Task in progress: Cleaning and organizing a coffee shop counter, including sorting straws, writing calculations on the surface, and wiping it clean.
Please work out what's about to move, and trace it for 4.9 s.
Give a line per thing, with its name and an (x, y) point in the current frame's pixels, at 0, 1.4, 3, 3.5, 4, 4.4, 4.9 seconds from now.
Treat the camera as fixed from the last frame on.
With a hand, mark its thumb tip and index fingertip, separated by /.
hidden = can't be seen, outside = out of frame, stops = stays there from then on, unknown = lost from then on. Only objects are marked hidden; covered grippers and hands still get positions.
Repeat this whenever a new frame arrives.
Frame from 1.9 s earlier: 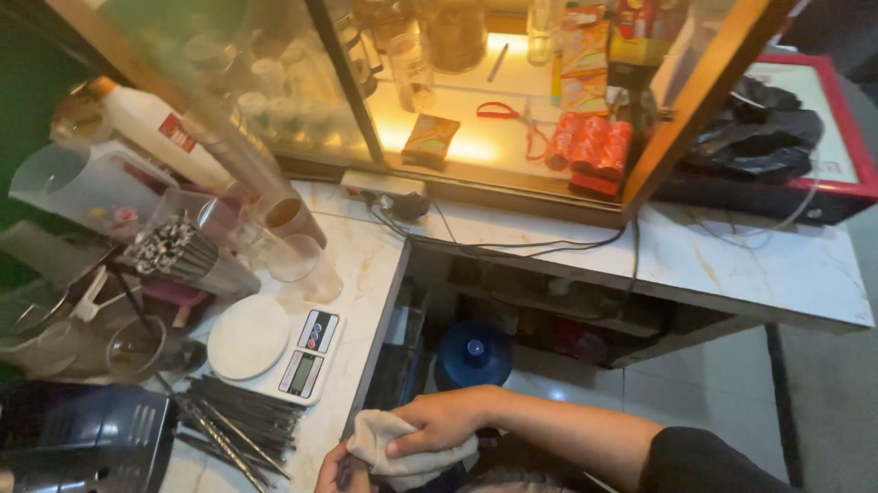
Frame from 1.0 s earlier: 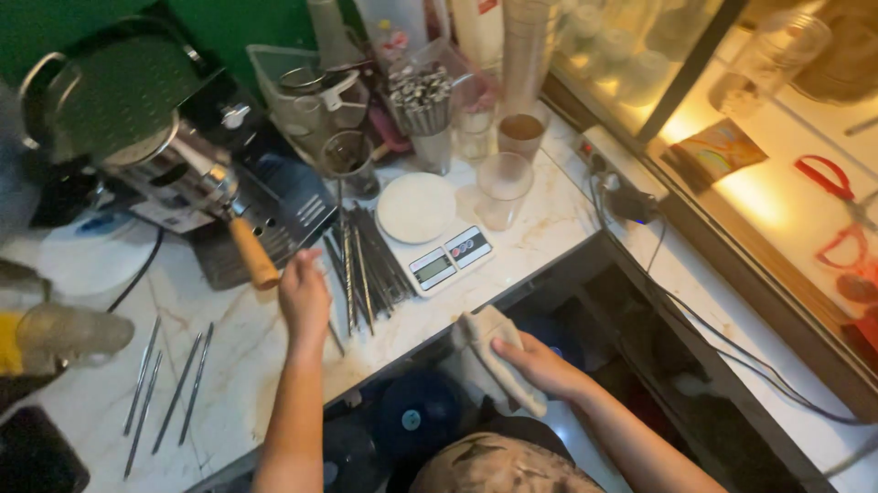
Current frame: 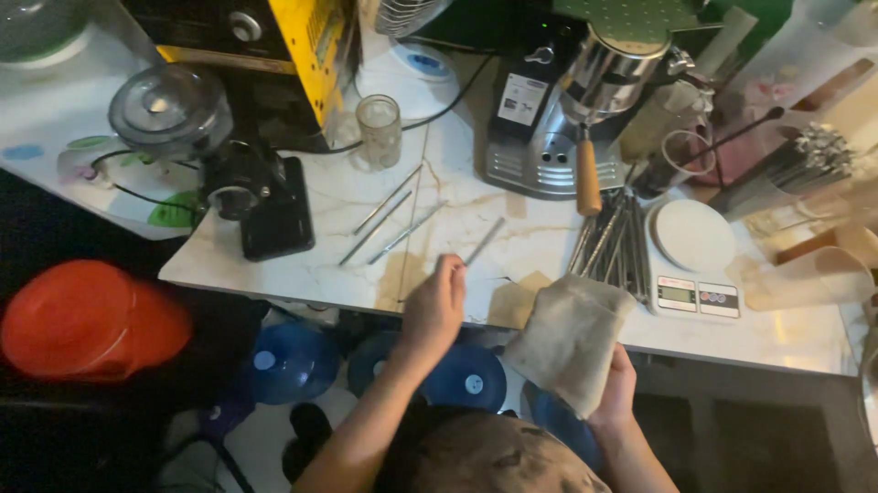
beige cloth: (569, 342) (482, 311) hidden (583, 282) (544, 312) (495, 316) (474, 359)
metal straw: (476, 252) (460, 275) hidden hidden hidden hidden hidden
metal straw: (407, 233) (407, 233) (412, 212) (562, 288) (503, 316) (461, 354) (439, 338)
left hand: (463, 274)/(459, 267) (454, 267)/(468, 271) (428, 207)/(422, 199) (547, 309)/(542, 299) (508, 365)/(497, 356) (449, 393)/(445, 386) (415, 369)/(422, 354)
right hand: (608, 340)/(579, 325) (476, 316)/(478, 301) unknown

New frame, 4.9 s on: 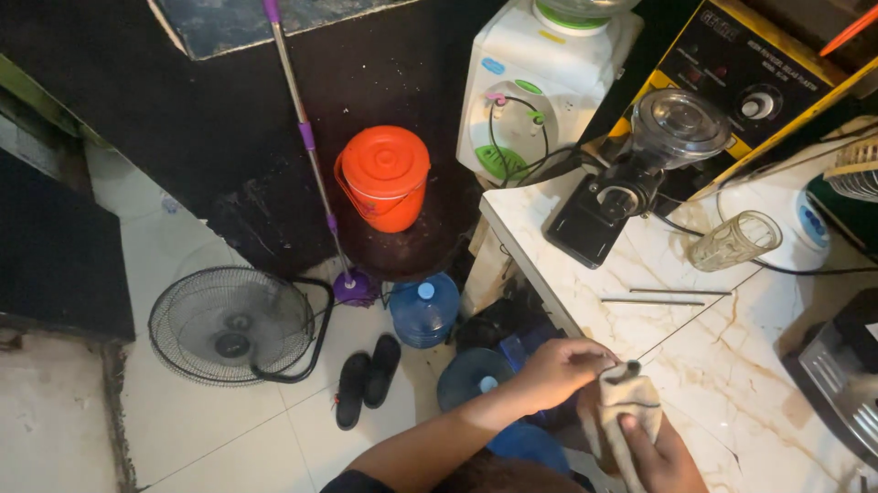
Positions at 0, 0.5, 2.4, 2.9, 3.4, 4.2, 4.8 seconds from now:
beige cloth: (628, 411) (622, 431) hidden hidden hidden outside outside
metal straw: (617, 367) (597, 368) outside hidden hidden hidden hidden
metal straw: (653, 301) (653, 301) (653, 301) (653, 301) (699, 273) (761, 401) outside
left hand: (610, 368)/(618, 363) (603, 372)/(606, 375) outside (716, 314)/(724, 285) (669, 283)/(666, 274) (723, 393)/(715, 384) outside
right hand: (628, 420)/(626, 398) (620, 444)/(626, 420) unknown

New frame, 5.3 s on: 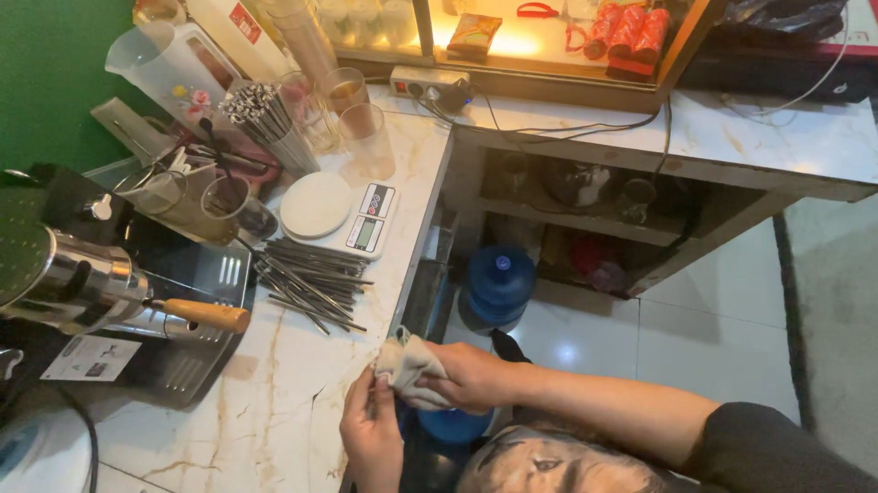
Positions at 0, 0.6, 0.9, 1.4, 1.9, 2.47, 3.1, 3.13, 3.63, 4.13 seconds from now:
beige cloth: (410, 370) (417, 385) (428, 368) (482, 337) (438, 347) (380, 339) (367, 288) (364, 287) (357, 284) (366, 266)
metal straw: (384, 377) (359, 386) (345, 384) hidden hidden hidden hidden hidden hidden hidden
metal straw: outside outside outside outside (220, 467) (403, 352) (367, 294) (359, 295) (327, 302) (328, 302)
left hand: (382, 381)/(381, 368) (337, 390)/(345, 376) (307, 368)/(323, 358) (206, 467)/(158, 481) outside (383, 413)/(374, 402) (345, 331)/(347, 324) (340, 329)/(340, 323) (317, 309)/(319, 300) (322, 301)/(329, 290)
right hand: (418, 379)/(402, 358) (418, 401)/(404, 383) (422, 368)/(410, 354) (495, 308)/(474, 309) (445, 318)/(422, 324) (381, 331)/(371, 331) (369, 306)/(358, 301) (367, 305)/(357, 299) (377, 297)/(358, 299) (377, 279)/(358, 281)

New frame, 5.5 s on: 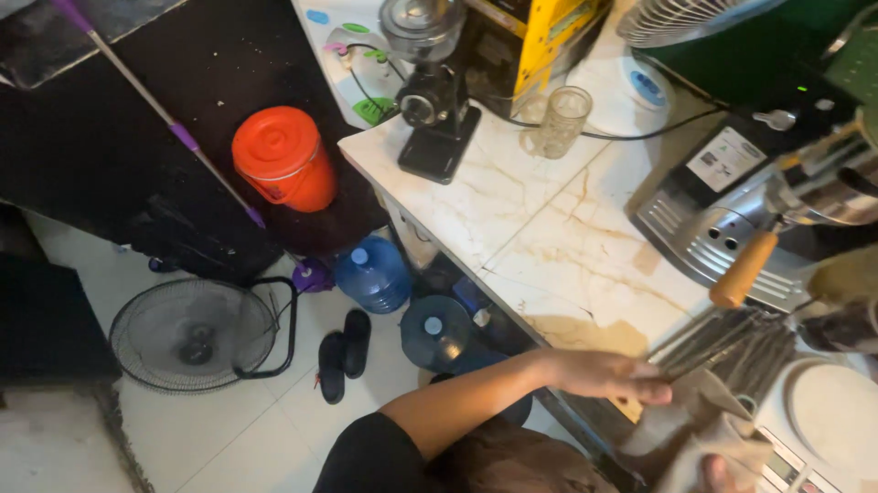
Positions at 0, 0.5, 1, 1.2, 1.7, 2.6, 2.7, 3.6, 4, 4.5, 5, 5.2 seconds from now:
beige cloth: hidden (616, 367) (605, 378) (600, 380) (596, 367) (624, 381) (596, 361) (579, 265) stops
bunch of metal straws: (727, 353) (727, 353) (727, 353) (727, 353) (727, 353) (727, 353) (727, 353) (727, 353) (732, 375) (721, 372) (727, 375) (718, 364)
left hand: (668, 393)/(674, 385) (592, 340)/(585, 320) (583, 350)/(580, 321) (580, 356)/(577, 325) (563, 326)/(560, 311) (557, 313)/(579, 327) (545, 291)/(581, 308) (684, 352)/(701, 302) (762, 388)/(762, 320) (738, 382)/(768, 325) (750, 392)/(774, 313) (738, 381)/(764, 311)

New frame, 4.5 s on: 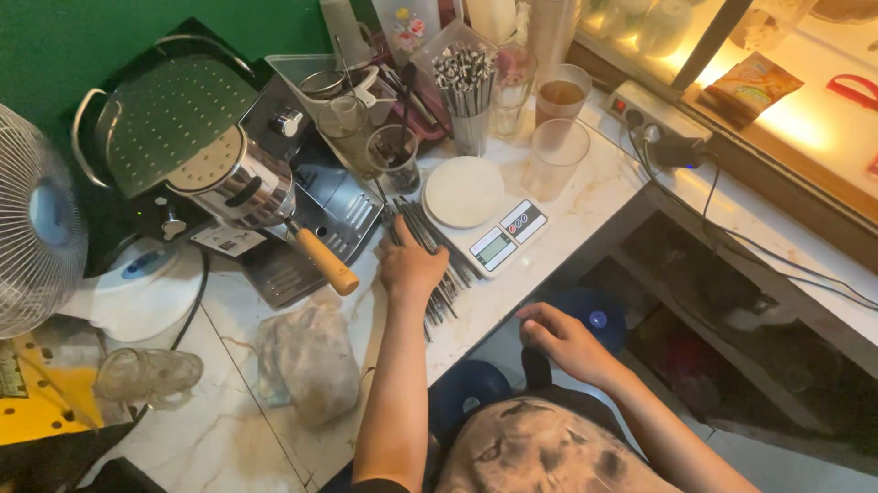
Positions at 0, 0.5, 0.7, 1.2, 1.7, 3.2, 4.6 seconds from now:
bunch of metal straws: (428, 260) (430, 258) (422, 260) (409, 257) (392, 289) (307, 411) (473, 355)
left hand: (440, 246)/(394, 212) (448, 242)/(384, 205) (440, 245)/(382, 209) (428, 259)/(377, 215) (409, 309)/(376, 283) (417, 316)/(399, 304) (491, 365)/(493, 346)
right hand: (528, 325)/(519, 320) (526, 324)/(517, 321) (527, 324)/(517, 320) (525, 323)/(514, 318) (508, 322)/(496, 314) (344, 354)/(351, 343) (445, 358)/(439, 300)

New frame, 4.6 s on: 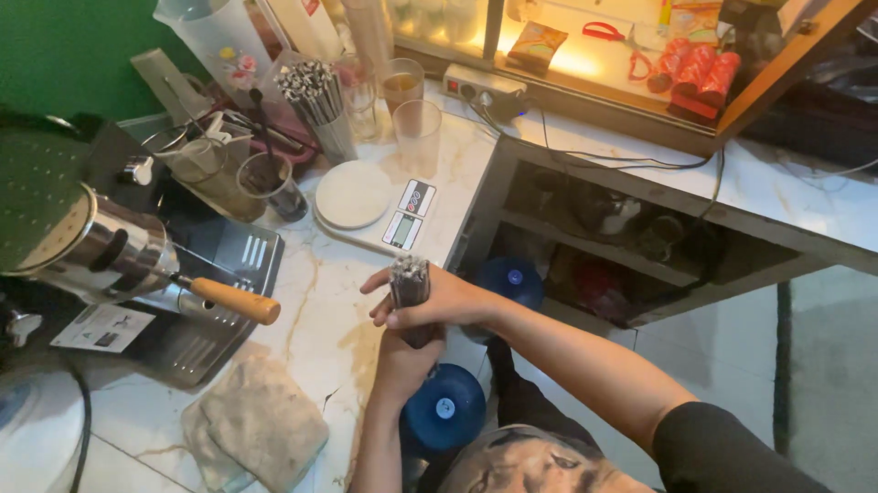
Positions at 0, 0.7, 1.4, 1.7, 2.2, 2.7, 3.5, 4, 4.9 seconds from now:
bunch of metal straws: (412, 294) (474, 195) (530, 27) (460, 33) (422, 94) (418, 104) (430, 91) (421, 94) (421, 94)
plastic cup of brown drink: (402, 86) (402, 86) (402, 86) (402, 86) (402, 86) (402, 86) (402, 86) (402, 86) (420, 79)
left hand: (438, 332)/(433, 316) (484, 259)/(473, 250) (428, 238)/(415, 241) (399, 257)/(385, 255) (405, 246)/(395, 244) (416, 221)/(396, 215) (437, 80)/(424, 74) (413, 103)/(387, 95) (398, 205)/(384, 204)
right hand: (393, 327)/(366, 286) (461, 185)/(453, 173) (512, 34)/(522, 30) (436, 44)/(446, 38) (410, 133)/(413, 94) (413, 147)/(415, 99) (423, 146)/(421, 95) (418, 94)/(417, 44) (415, 94)/(420, 47)

